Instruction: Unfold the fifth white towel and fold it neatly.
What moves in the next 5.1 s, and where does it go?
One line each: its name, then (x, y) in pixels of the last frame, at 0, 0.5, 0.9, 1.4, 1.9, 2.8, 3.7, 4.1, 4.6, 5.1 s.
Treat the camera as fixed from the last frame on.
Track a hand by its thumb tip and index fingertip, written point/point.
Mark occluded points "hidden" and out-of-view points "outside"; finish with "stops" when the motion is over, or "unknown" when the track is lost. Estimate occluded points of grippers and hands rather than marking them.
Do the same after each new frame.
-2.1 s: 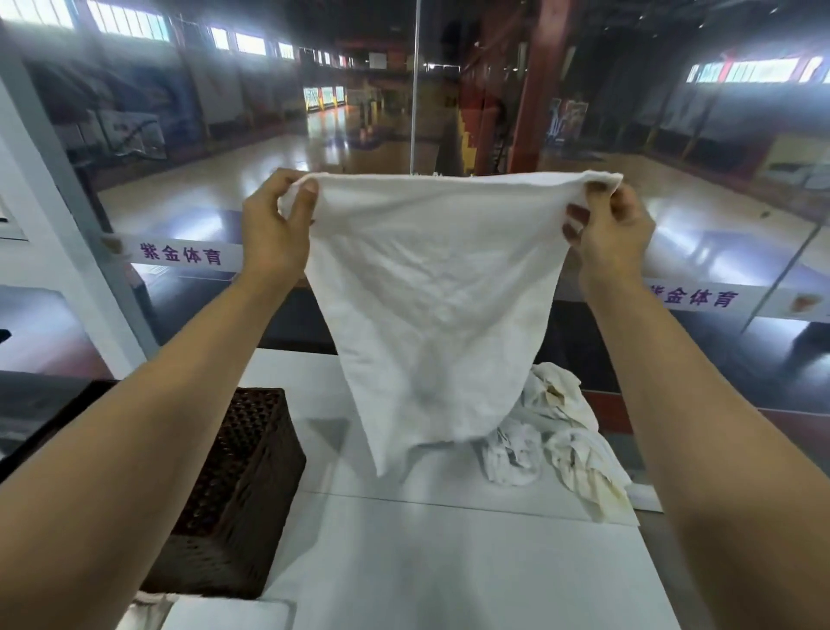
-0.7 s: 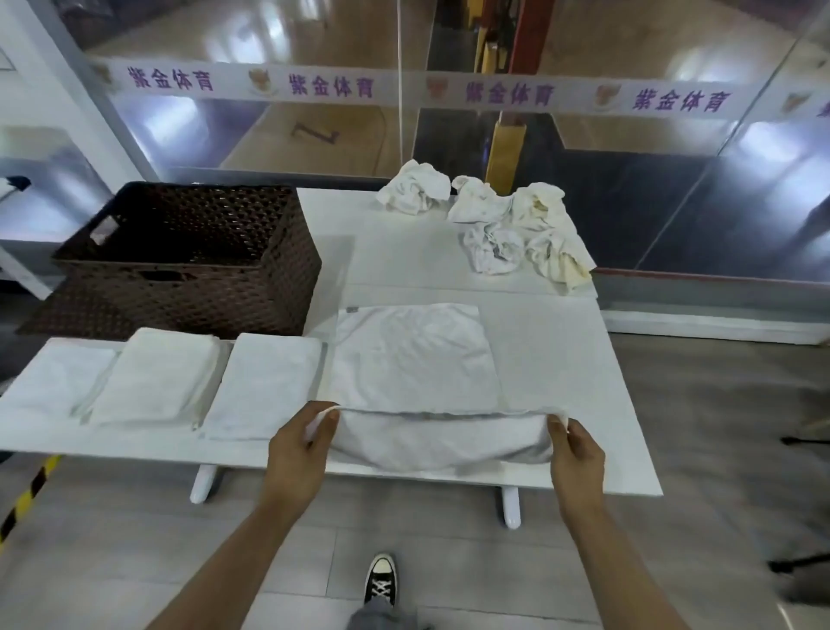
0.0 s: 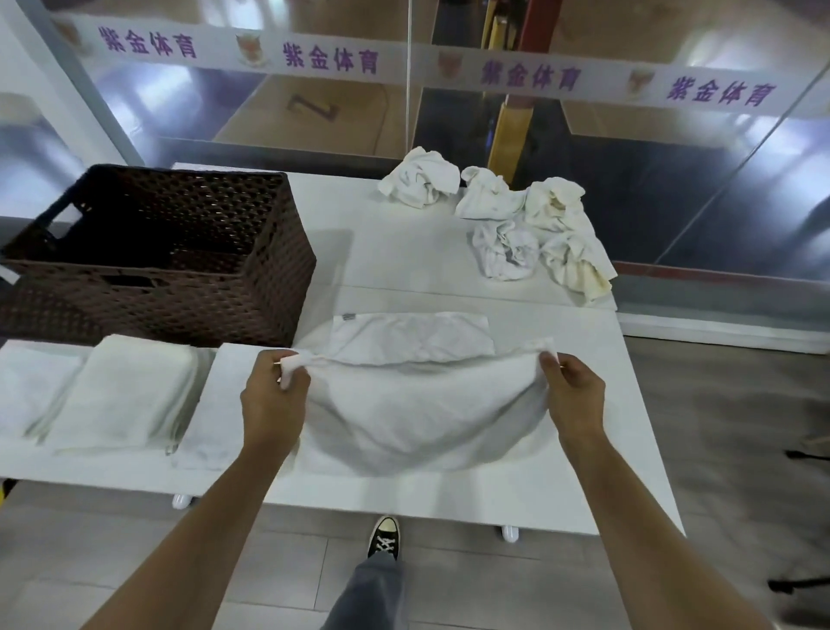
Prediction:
white towel: (418, 396) (416, 362) (418, 366) (419, 371) (412, 388) (433, 432) (433, 408) (431, 403) (431, 402) (434, 408)
left hand: (298, 369)/(298, 360) (318, 305)/(315, 306) (336, 298)/(333, 302) (358, 346)/(354, 321) (369, 460)/(372, 412) (335, 506)/(333, 497) (328, 414)/(337, 406) (342, 379)/(341, 384) (352, 410)/(331, 394) (368, 421)/(359, 430)
right hand: (544, 357)/(539, 370) (513, 309)/(509, 323) (497, 309)/(494, 318) (492, 335)/(499, 328) (493, 433)/(515, 425) (528, 513)/(536, 503) (543, 385)/(540, 384) (520, 369)/(513, 365) (431, 420)/(432, 398) (438, 456)/(424, 429)

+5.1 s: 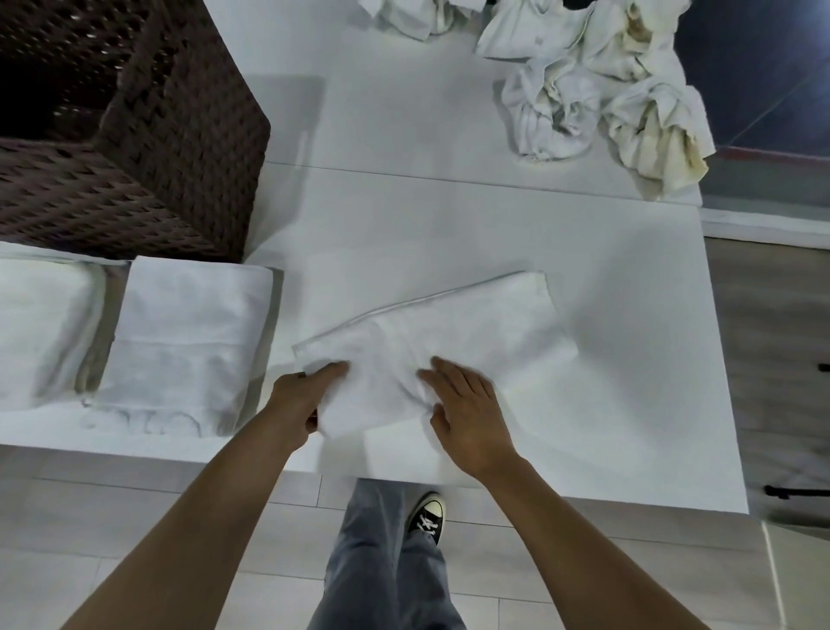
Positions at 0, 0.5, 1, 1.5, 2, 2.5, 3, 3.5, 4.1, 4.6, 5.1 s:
white towel: (438, 348) (426, 358) (452, 361) (491, 347) (495, 346) (478, 396) (372, 424) (128, 408) outside outside outside
left hand: (348, 366)/(337, 376) (333, 385)/(310, 387) (324, 402)/(341, 354) (459, 327)/(457, 318) (451, 329)/(430, 315) (446, 382)/(434, 385) (317, 433)/(307, 433) (14, 427)/(47, 423) outside outside outside
right hand: (442, 410)/(424, 374) (371, 475)/(386, 398) (440, 416)/(432, 409) (534, 342)/(531, 352) (536, 326)/(555, 336) (530, 370)/(519, 391) (418, 387)/(411, 390) (149, 326)/(141, 344) outside outside outside

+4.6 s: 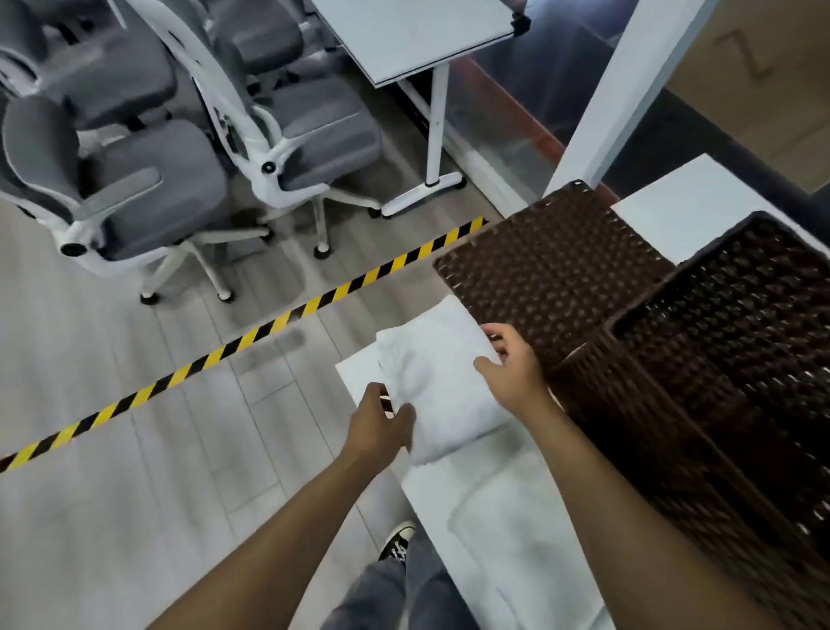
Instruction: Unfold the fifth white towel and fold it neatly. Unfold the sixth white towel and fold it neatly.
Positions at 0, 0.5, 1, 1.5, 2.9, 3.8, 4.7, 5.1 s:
left hand: (408, 405)/(397, 401) (416, 435)/(425, 384) (439, 436)/(446, 407) (602, 599)/(651, 557) outside outside outside outside
right hand: (478, 363)/(481, 334) (472, 397)/(473, 368) (487, 424)/(497, 387) (679, 624)/(735, 571) outside outside outside outside

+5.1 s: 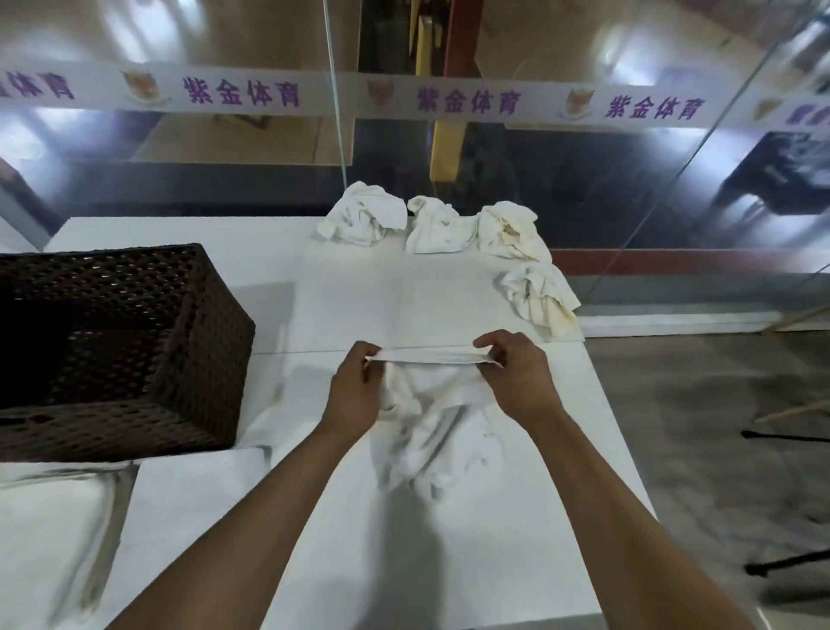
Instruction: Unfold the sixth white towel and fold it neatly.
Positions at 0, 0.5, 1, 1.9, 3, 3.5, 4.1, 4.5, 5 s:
white towel with small label: (434, 418) (435, 368) (469, 215) (426, 223) (420, 439) (430, 562) (424, 546) (409, 459) (404, 442)
left hand: (375, 362)/(382, 364) (338, 335)/(350, 322) (305, 96)/(316, 88) (282, 13)/(292, 17) (275, 411)/(295, 411) outside (292, 565)/(298, 580) (310, 407)/(301, 430) (327, 372)/(320, 389)
right hand: (484, 365)/(474, 350) (541, 289)/(530, 288) (662, 44)/(634, 69) (568, 2)/(562, 7) (581, 378)/(564, 385) (561, 608)/outside (536, 515)/(533, 530) (489, 389)/(487, 400) (472, 367)/(469, 375)

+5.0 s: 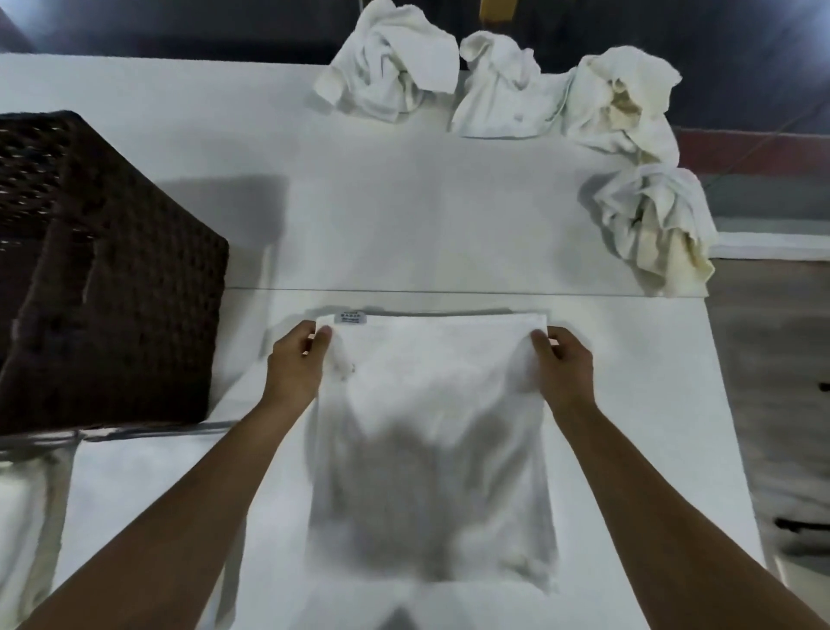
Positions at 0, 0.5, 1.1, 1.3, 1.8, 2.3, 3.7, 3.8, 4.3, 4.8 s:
white towel with small label: (432, 444) (430, 441) (434, 453) (432, 472) (429, 507) (449, 592) (432, 468) (433, 469) (414, 492) (460, 481)
left hand: (325, 329)/(315, 355) (343, 418)/(330, 381) (335, 574)/(323, 565) (335, 596)/(322, 612) outside outside (345, 507)/(312, 500) (352, 512)/(324, 509) (331, 514)/(323, 523) (495, 532)/(495, 500)
right hand: (539, 336)/(534, 347) (527, 402)/(539, 377) (535, 564)/(544, 562) (545, 580)/(549, 572) (548, 570)/(557, 571) outside (431, 506)/(433, 462) (430, 510)/(433, 464) (478, 535)/(475, 493) (538, 511)/(489, 503)

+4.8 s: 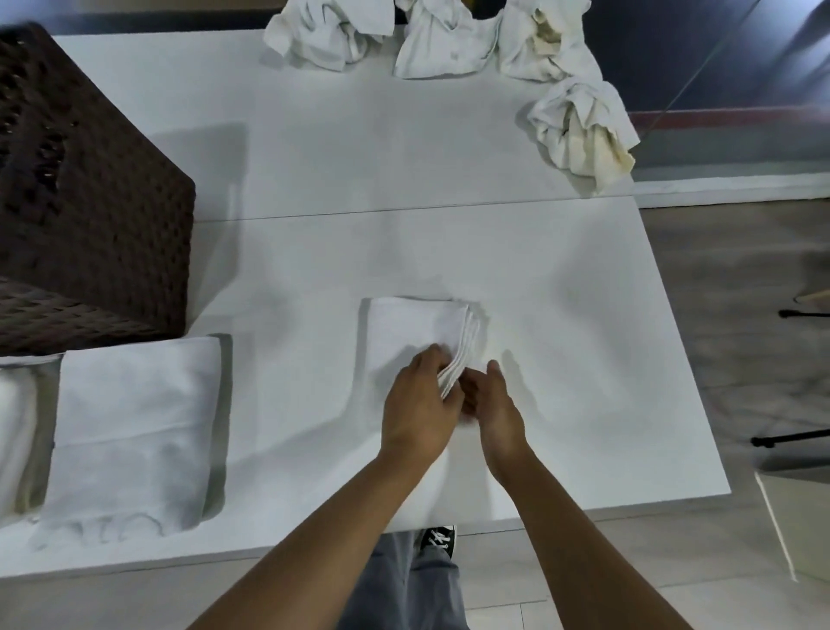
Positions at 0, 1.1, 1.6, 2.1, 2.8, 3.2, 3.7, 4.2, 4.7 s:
white towel with small label: (418, 348) (417, 392) (294, 507) outside outside outside outside outside outside
left hand: (451, 383)/(449, 358) (389, 421)/(385, 396) (228, 550)/(225, 515) outside outside outside outside outside outside
right hand: (489, 365)/(447, 370) (490, 411)/(501, 352) (364, 467)/(353, 426) outside outside outside outside outside outside

